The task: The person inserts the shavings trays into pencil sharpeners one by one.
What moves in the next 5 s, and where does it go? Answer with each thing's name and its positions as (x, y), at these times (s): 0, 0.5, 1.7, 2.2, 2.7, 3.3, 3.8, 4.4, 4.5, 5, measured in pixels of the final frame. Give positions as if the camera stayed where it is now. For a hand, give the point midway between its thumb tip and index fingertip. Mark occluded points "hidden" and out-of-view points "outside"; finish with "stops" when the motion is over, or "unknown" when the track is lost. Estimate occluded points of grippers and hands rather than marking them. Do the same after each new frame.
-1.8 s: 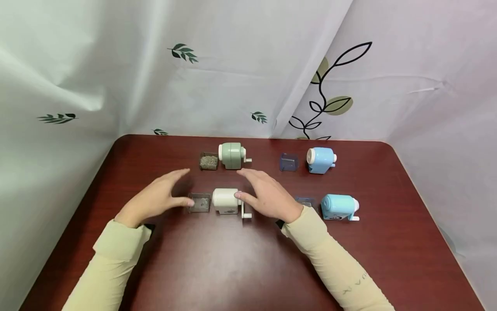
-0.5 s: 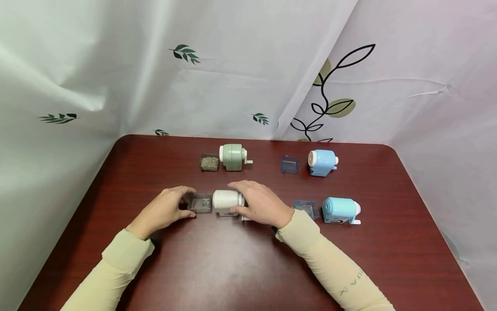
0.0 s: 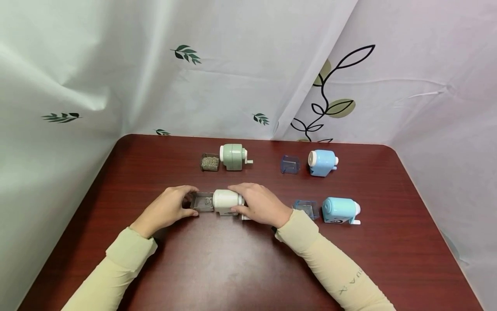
clear gray shavings tray: (203, 202) (205, 202) (209, 203) (210, 203) (210, 203) (212, 204) (213, 205) stops
left hand: (193, 204) (195, 204) (200, 207) (200, 206) (200, 206) (202, 208) (203, 208) (206, 207) stops

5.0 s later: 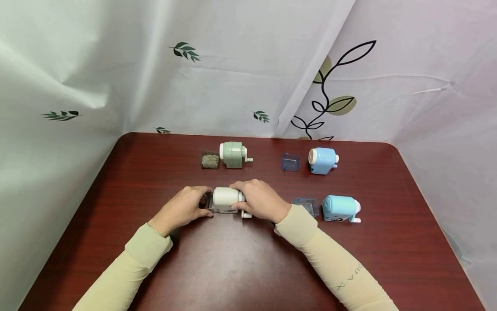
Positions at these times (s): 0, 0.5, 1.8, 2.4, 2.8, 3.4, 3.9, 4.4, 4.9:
left hand: (208, 206) (210, 205) (213, 207) (216, 206) (219, 205) (218, 205) (222, 200) (250, 202) (291, 201)
right hand: (225, 199) (225, 199) (225, 199) (225, 200) (226, 199) (225, 199) (238, 184) (272, 184) (302, 186)

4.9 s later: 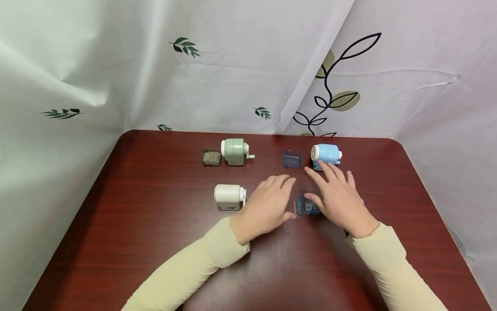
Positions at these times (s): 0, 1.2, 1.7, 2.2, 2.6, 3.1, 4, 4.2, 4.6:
clear light blue shavings tray: (308, 205) (309, 205) (309, 205) (310, 207) (314, 207) (315, 207) (319, 207) stops
left hand: (292, 199) (302, 209) (301, 208) (303, 208) (306, 209) (308, 209) (312, 210) stops
right hand: (304, 183) (337, 199) (342, 205) stops

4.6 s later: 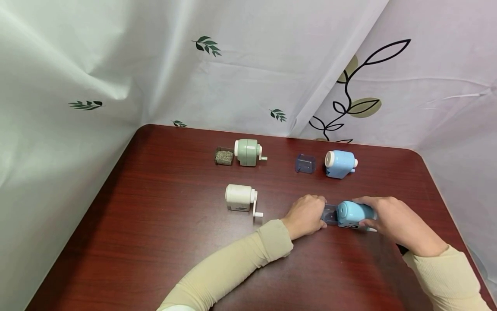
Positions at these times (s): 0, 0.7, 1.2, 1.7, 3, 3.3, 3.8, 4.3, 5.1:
left hand: (325, 218) (327, 221) (328, 221) (330, 221) (333, 222) stops

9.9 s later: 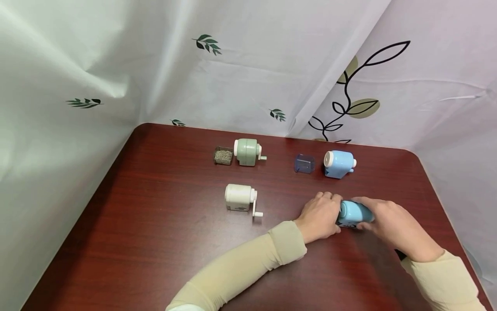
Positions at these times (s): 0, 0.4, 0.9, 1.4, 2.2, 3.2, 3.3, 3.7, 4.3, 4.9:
left hand: (340, 217) (342, 215) (322, 187) (268, 144) (222, 143) (214, 155) (215, 155) (217, 156) stops
right hand: (355, 216) (351, 216) (335, 200) (302, 182) (272, 148) (240, 144) (239, 144) (240, 143) (241, 146) (241, 147)

